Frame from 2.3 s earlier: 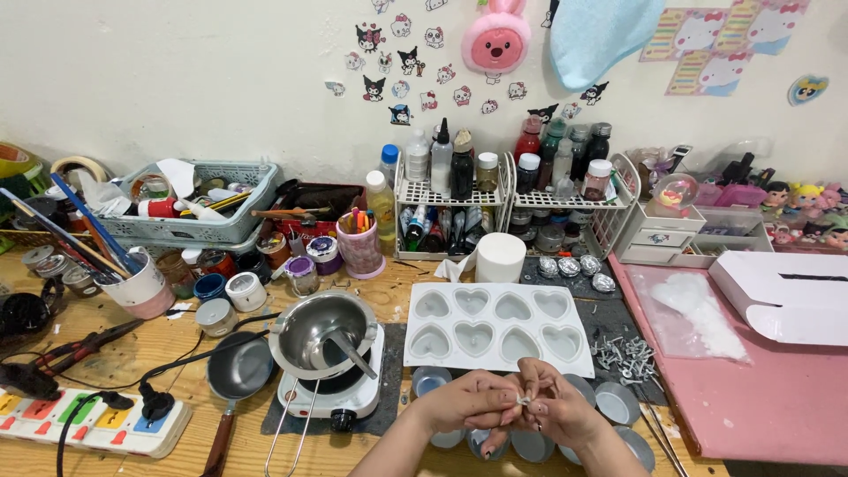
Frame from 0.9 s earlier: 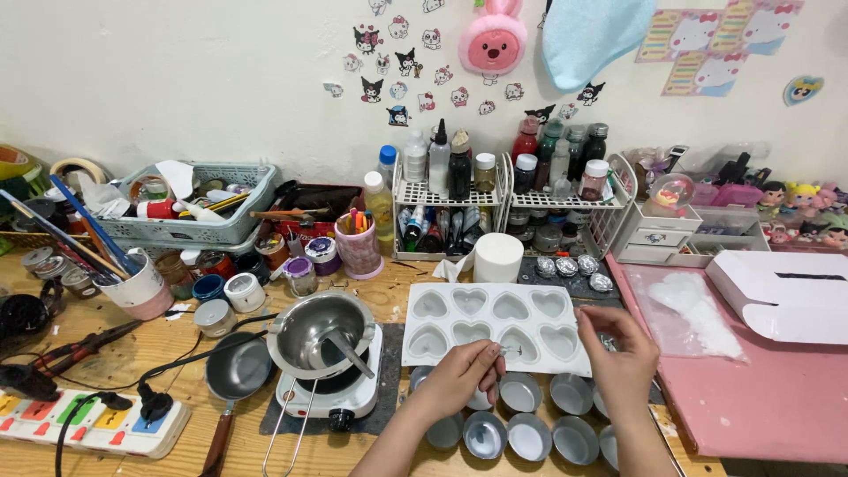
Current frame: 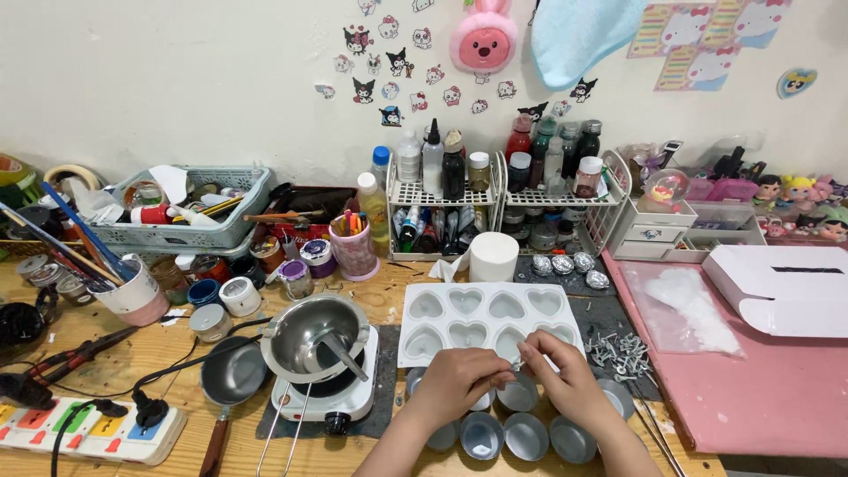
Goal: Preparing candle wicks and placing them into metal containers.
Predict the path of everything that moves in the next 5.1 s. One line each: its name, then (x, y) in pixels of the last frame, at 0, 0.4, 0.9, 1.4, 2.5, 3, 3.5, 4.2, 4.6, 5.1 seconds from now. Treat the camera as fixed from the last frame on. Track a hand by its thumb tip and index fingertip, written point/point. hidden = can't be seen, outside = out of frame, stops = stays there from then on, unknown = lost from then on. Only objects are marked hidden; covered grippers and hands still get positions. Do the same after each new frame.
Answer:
short candle wick with metal tab: (518, 363) (515, 372) (504, 391) (499, 367) (510, 358) (534, 353) (510, 351) stops
short candle wick with metal tab: hidden hidden hidden hidden hidden (492, 351) (469, 333) (466, 328) (461, 326) (454, 322)
left hand: (512, 379)/(507, 372) (502, 367)/(508, 381) (504, 380)/(518, 389) (498, 366)/(502, 372) (497, 352)/(504, 370) (477, 340)/(477, 365) (503, 353)/(489, 340) (505, 355)/(470, 348) (498, 349)/(461, 347) (492, 344)/(456, 342)
right hand: (524, 351)/(525, 361) (523, 358)/(522, 366) (508, 373)/(513, 376) (501, 375)/(512, 370) (520, 355)/(515, 367) (545, 336)/(540, 362) (519, 349)/(515, 351) (518, 349)/(511, 345) stops

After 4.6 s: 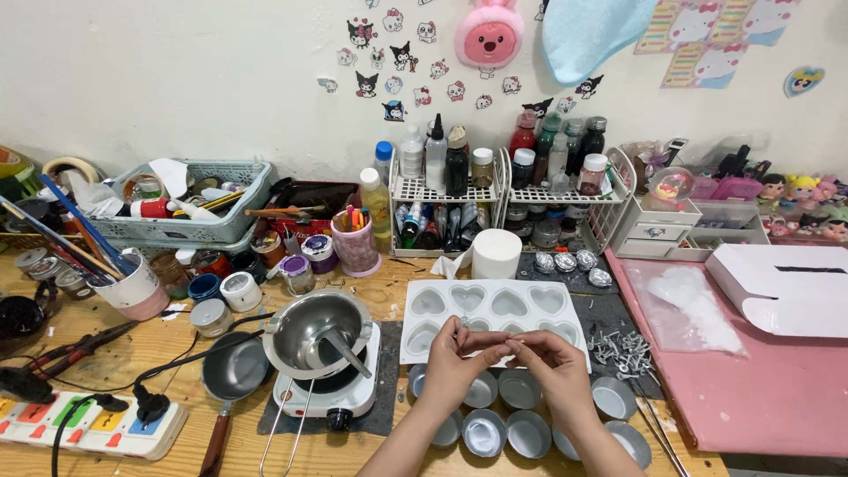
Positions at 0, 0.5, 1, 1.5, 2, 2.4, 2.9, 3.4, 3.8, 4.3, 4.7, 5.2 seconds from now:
short candle wick with metal tab: (511, 346) (513, 345) (539, 322) (512, 303) stops
short candle wick with metal tab: (464, 322) (457, 318) (495, 368) (540, 427) (534, 415) (534, 413) (531, 410) (522, 380) (517, 358) (523, 357) (567, 329) (519, 359)
short candle wick with metal tab: hidden hidden hidden hidden hidden hidden hidden hidden hidden hidden (477, 365) (489, 352)
left hand: (500, 345)/(463, 343) (494, 341)/(459, 338) (474, 337)/(471, 356) (534, 432)/(535, 429) (530, 429)/(524, 421) (530, 423)/(525, 420) (528, 419)/(523, 415) (522, 390)/(520, 392) (517, 377)/(519, 373) (518, 368)/(514, 370) (484, 337)/(486, 355) (524, 365)/(495, 361)
right hand: (519, 348)/(512, 340) (522, 345)/(513, 340) (553, 319)/(553, 313) (513, 300)/(520, 295) (513, 304)/(518, 298) (513, 305)/(516, 299) (513, 303)/(518, 299) (540, 299)/(534, 300) (523, 364)/(516, 359) (531, 349)/(528, 357) (584, 327)/(574, 325) (530, 366)/(532, 363)

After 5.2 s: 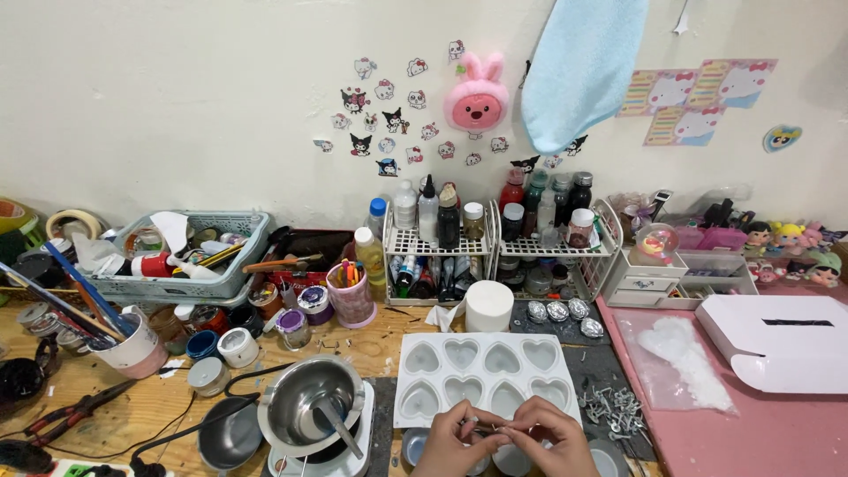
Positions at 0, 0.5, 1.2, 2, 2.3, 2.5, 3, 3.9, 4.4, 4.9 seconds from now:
short candle wick with metal tab: (501, 428) (503, 424) (526, 389) (502, 398) (501, 398) (501, 397) (502, 397) (503, 406) stops
short candle wick with metal tab: (470, 423) (463, 415) (466, 392) (467, 393) (466, 393) (466, 391) (469, 394) (503, 434) (543, 353) (538, 356)
left hand: (504, 438)/(477, 432) (493, 430)/(463, 429) (456, 390)/(467, 390) (468, 403)/(466, 388) (468, 406)/(468, 392) (468, 407)/(467, 392) (470, 407)/(469, 393) (491, 444)/(496, 430) (475, 421)/(477, 405) (474, 419)/(474, 409)
right hand: (512, 434)/(513, 430) (514, 424)/(509, 424) (536, 393)/(538, 386) (501, 402)/(507, 399) (501, 401)/(505, 399) (500, 401)/(504, 399) (504, 399)/(510, 396) (508, 435)/(507, 433) (546, 353)/(551, 350) (538, 361)/(543, 356)

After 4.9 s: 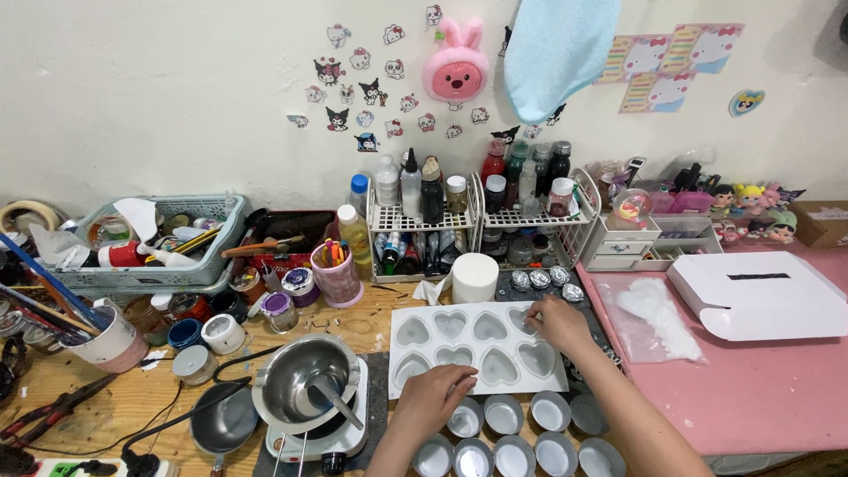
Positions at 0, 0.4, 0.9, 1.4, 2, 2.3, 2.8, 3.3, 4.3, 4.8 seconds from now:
left hand: (473, 382)/(472, 374) (472, 382)/(472, 375) (473, 383)/(473, 376) (476, 387)/(476, 379) (477, 389)/(477, 383) (478, 391)/(480, 384) (563, 386)/(568, 377) (566, 394)/(557, 388) (573, 396)/(563, 384) (575, 398)/(563, 384)
right hand: (527, 325)/(531, 320) (528, 323)/(530, 319) (578, 322)/(586, 316) (572, 367)/(579, 361) (580, 359)/(589, 356) (581, 358)/(590, 356) (580, 371)/(583, 364) (586, 371)/(590, 365) (598, 382)/(597, 376) (609, 393)/(605, 384)

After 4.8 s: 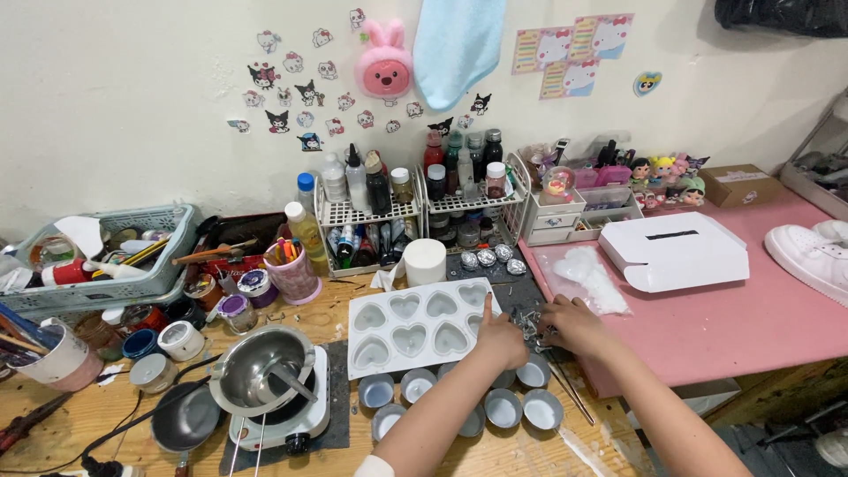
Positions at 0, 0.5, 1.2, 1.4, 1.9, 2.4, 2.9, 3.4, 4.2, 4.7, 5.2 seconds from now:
short candle wick with metal tab: hidden hidden (559, 329) (542, 343) (488, 395) (472, 403) (465, 402) (483, 318) (478, 320) stops
left hand: (517, 351)/(508, 342) (524, 350)/(509, 343) (521, 343)/(506, 344) (518, 326)/(513, 326) (487, 400)/(487, 389) (462, 413)/(464, 399) (459, 411)/(459, 398) (373, 383)/(372, 366) (368, 389)/(372, 380) (375, 391)/(379, 381) (514, 352)/(517, 337)
right hand: (545, 342)/(542, 334) (550, 338)/(548, 329) (567, 330)/(564, 326) (551, 346)/(546, 344) (499, 401)/(495, 393) (481, 408)/(483, 398) (476, 408)/(475, 396) (491, 315)/(495, 311) (483, 324)/(486, 319) (529, 303)/(532, 298) (556, 346)/(556, 336)

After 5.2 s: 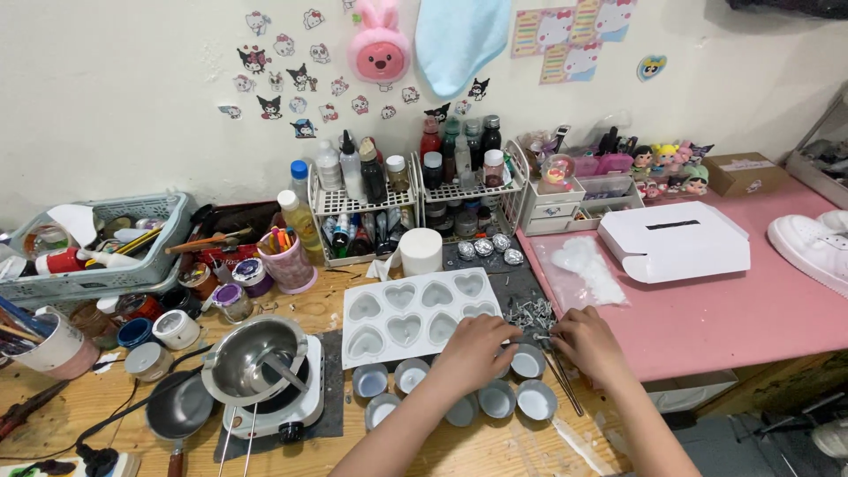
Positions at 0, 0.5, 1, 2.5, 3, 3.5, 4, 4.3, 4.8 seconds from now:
short candle wick with metal tab: hidden hidden (551, 326) (420, 426) (425, 419) (418, 423) (406, 433) (385, 388) hidden
left hand: (513, 349)/(515, 334) (527, 336)/(528, 333) (539, 328)/(546, 321) (415, 432)/(416, 413) (417, 437)/(416, 413) (409, 436)/(413, 417) (399, 440)/(404, 426) (367, 429)/(375, 419) (361, 430)/(368, 435)
right hand: (555, 343)/(555, 333) (559, 342)/(555, 329) (562, 339)/(555, 323) (430, 437)/(428, 429) (439, 422)/(439, 413) (439, 429)/(433, 416) (421, 439)/(416, 430) (396, 393)/(392, 384) (379, 381)/(379, 377)

